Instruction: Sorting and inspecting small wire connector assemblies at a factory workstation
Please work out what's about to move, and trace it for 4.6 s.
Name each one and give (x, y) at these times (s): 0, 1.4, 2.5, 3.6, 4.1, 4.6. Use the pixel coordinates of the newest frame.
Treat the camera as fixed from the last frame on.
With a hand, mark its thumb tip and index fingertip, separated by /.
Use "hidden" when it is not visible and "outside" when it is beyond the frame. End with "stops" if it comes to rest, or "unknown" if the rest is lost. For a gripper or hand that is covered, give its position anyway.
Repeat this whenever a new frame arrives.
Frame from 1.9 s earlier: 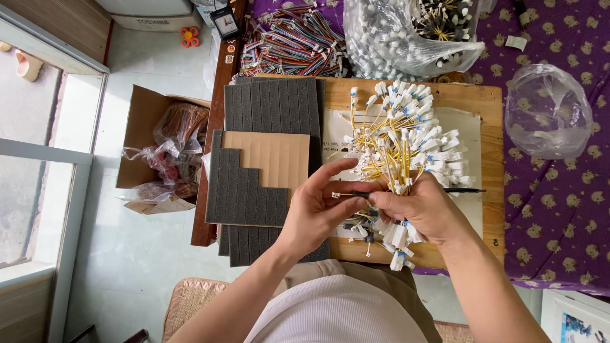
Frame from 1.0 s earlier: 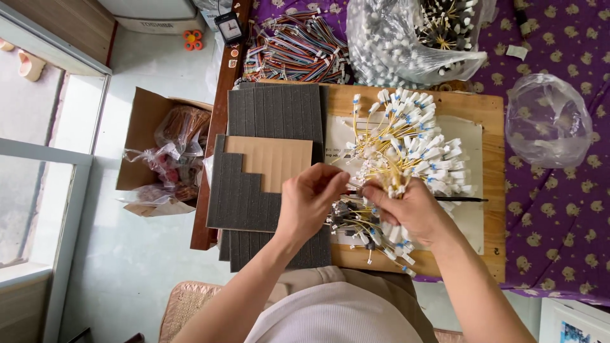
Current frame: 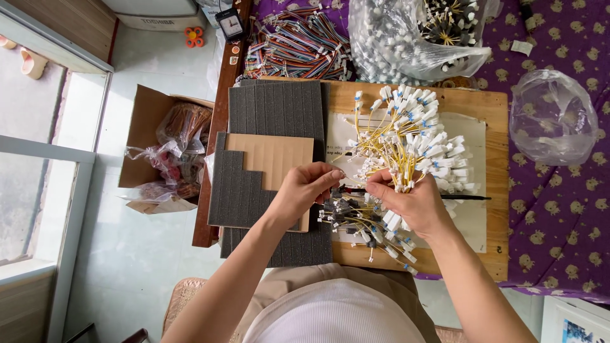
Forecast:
bundle of yellow wires with white connectors: (402, 186) (390, 186) stops
gray foam sheet with exposed brown backing: (261, 181) (263, 183) (271, 180) (291, 126) stops
small gray foam piece: (221, 141) (224, 146) hidden hidden (258, 187) (356, 198)
left hand: (339, 174)/(342, 175) (229, 161)/(224, 135) (229, 133)/(233, 125) (261, 180)/(259, 169) (263, 191)/(256, 185) (359, 200)/(355, 205)
right hand: (367, 186)/(368, 180) (358, 183)/(374, 196) (365, 187)/(370, 190) (362, 185)/(376, 194) (364, 186)/(372, 194) (363, 187)/(363, 191)

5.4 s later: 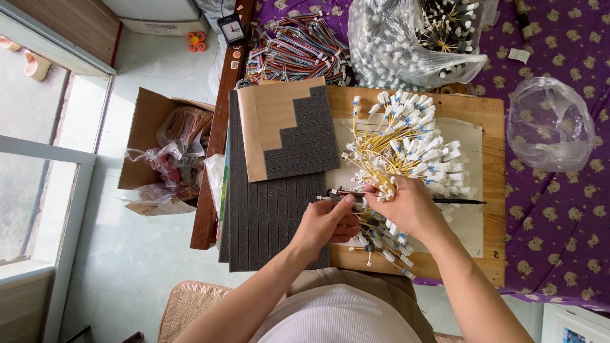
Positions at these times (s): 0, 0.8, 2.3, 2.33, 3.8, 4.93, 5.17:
bundle of yellow wires with white connectors: (389, 191) (403, 195) (392, 213) (393, 211) (395, 198) (400, 191) (396, 192)
small gray foam piece: (272, 158) (272, 158) (272, 158) (272, 158) (272, 158) (273, 150) (336, 202)
left hand: (354, 195)/(352, 212) (351, 196)/(356, 181) (341, 185)/(334, 178) (340, 185)/(333, 178) (338, 207)/(332, 204) (282, 163)/(267, 157) (330, 206)/(328, 209)
right hand: (367, 193)/(372, 198) (370, 200)/(370, 198) (368, 218)/(355, 204) (368, 216)/(356, 204) (360, 188)/(375, 207) (374, 192)/(378, 188) (375, 193)/(377, 188)

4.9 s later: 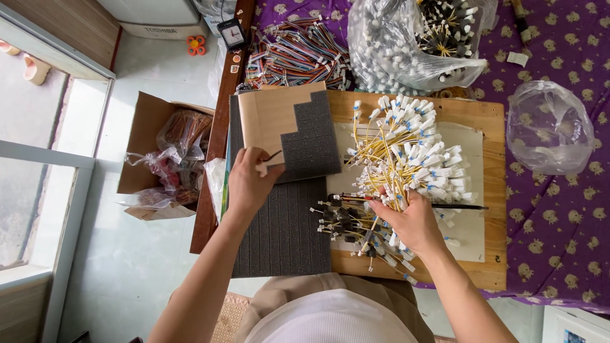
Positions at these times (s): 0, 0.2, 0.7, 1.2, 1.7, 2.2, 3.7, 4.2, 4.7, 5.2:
bundle of yellow wires with white connectors: (400, 198) (396, 199) (395, 199) (396, 199) (406, 201) (405, 206) (404, 211) (386, 197) (391, 195) (391, 195)
small gray foam piece: (273, 157) (334, 210) (354, 204) (353, 205) (360, 210) (356, 209) (355, 241) hidden hidden hidden
small gray foam piece: (276, 177) (276, 177) (276, 177) (276, 177) (276, 177) (276, 177) (276, 177) (276, 177) (278, 173) (294, 175)
left hand: (282, 170)/(267, 164) (330, 214)/(328, 216) (359, 208)/(352, 216) (359, 199)/(350, 211) (336, 191)/(371, 210) (360, 213)/(357, 199) (348, 201)/(350, 203) (333, 191)/(335, 196) (281, 179)/(275, 166) (299, 186)/(290, 176)
right hand: (374, 200)/(378, 195) (375, 201)/(377, 196) (373, 202)/(375, 196) (374, 201)/(375, 197) (372, 199)/(380, 209) (369, 207)/(372, 208) (372, 212)/(379, 222) (359, 196)/(368, 206) (367, 204)/(372, 203) (368, 206)/(371, 204)

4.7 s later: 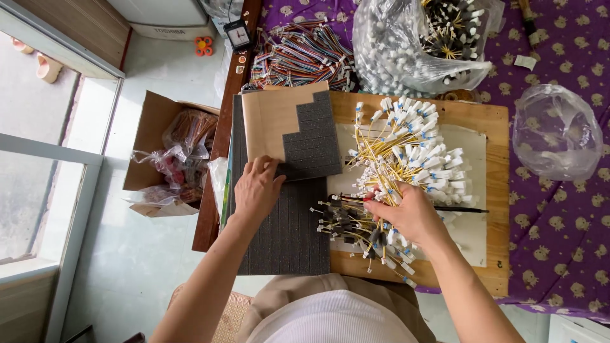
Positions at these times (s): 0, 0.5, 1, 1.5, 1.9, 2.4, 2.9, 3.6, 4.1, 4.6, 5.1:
bundle of yellow wires with white connectors: (392, 195) (392, 195) (390, 194) (391, 196) (392, 194) (400, 202) (399, 204) (405, 214) (399, 219) (412, 218) (428, 215)
small gray foam piece: (279, 171) (295, 173) (354, 205) (354, 211) (357, 205) (360, 211) (356, 205) (373, 237) (338, 206) (296, 169) hidden
left hand: (283, 178)/(277, 165) (300, 184)/(291, 175) (356, 214)/(324, 178) (356, 203)/(325, 176) (346, 203)/(327, 182) (362, 217)/(367, 199) (331, 187)/(344, 170) (365, 218)/(361, 190) (347, 207)/(354, 195) (306, 173)/(312, 158) (353, 223)/(352, 211)
right hand: (368, 204)/(373, 203) (369, 206)/(372, 204) (364, 203)/(370, 203) (364, 202)/(372, 207) (369, 199)/(377, 204) (372, 207)/(375, 207) (368, 211)/(373, 209) (376, 197)/(376, 204) (386, 192)/(374, 202) (391, 218)/(373, 192) (399, 217)/(380, 210)

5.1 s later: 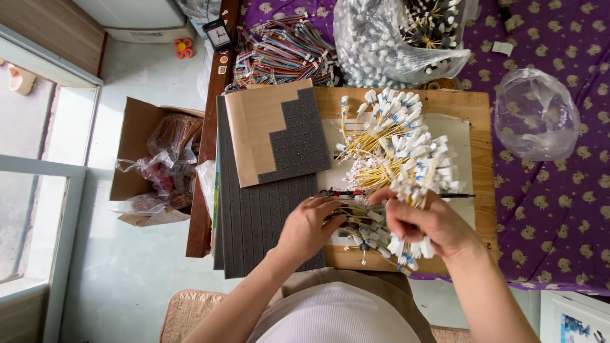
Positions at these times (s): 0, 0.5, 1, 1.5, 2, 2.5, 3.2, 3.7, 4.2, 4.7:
bundle of yellow wires with white connectors: (416, 202) (390, 226) (407, 203) (379, 190) (383, 189) (386, 188) (386, 192) (402, 191) (405, 196) (397, 198)
small gray foam piece: (267, 177) (267, 177) (267, 177) (267, 182) (267, 185) (344, 209) (348, 207) (350, 206) (350, 199) (350, 204)
left hand: (344, 216)/(342, 204) (301, 156)/(308, 153) (344, 194)/(350, 190) (303, 182)/(303, 177) (280, 193)/(264, 188) (346, 221)/(319, 183) (351, 200)/(321, 183) (332, 195)/(361, 207) (352, 205)/(345, 179) (348, 207)/(343, 168)
right hand: (388, 206)/(369, 201) (359, 245)/(352, 244) (379, 203)/(364, 196) (357, 196)/(359, 191) (356, 197)/(356, 190) (359, 197)/(355, 187) (359, 199)/(355, 192) (366, 198)/(366, 192) (365, 199)/(363, 194) (361, 206)/(362, 205)

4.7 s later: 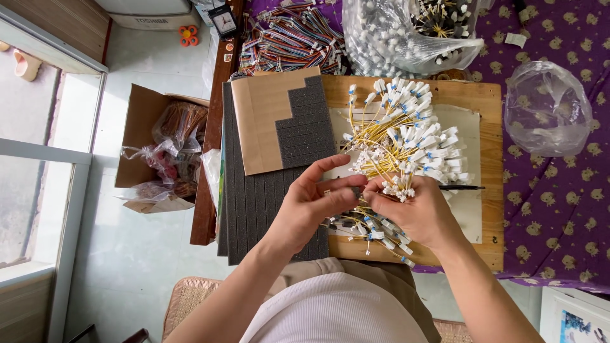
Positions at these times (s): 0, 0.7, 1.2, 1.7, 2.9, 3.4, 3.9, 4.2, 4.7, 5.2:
bundle of yellow wires with white connectors: (402, 189) (414, 195) (395, 183) (383, 181) (385, 184) (385, 181) (384, 180) (384, 180) (384, 183) (398, 179)
small gray foam piece: hidden hidden (283, 125) (283, 125) (265, 126) (336, 193) (350, 190) (352, 192) (351, 192) (353, 186)
left hand: (352, 196)/(348, 157) (347, 203)/(349, 198) (332, 178)/(335, 181) (286, 130)/(271, 113) (287, 127)/(263, 134) (334, 202)/(331, 204) (352, 197)/(346, 203) (353, 198)/(347, 205) (353, 186)/(344, 197) (336, 180)/(365, 198)
right hand: (365, 195)/(365, 194) (379, 200)/(367, 190) (363, 184)/(360, 177) (364, 191)/(360, 184) (360, 184)/(358, 177) (358, 185)/(356, 175) (360, 185)/(355, 176) (359, 185)/(356, 177) (361, 187)/(357, 176) (365, 183)/(364, 180)

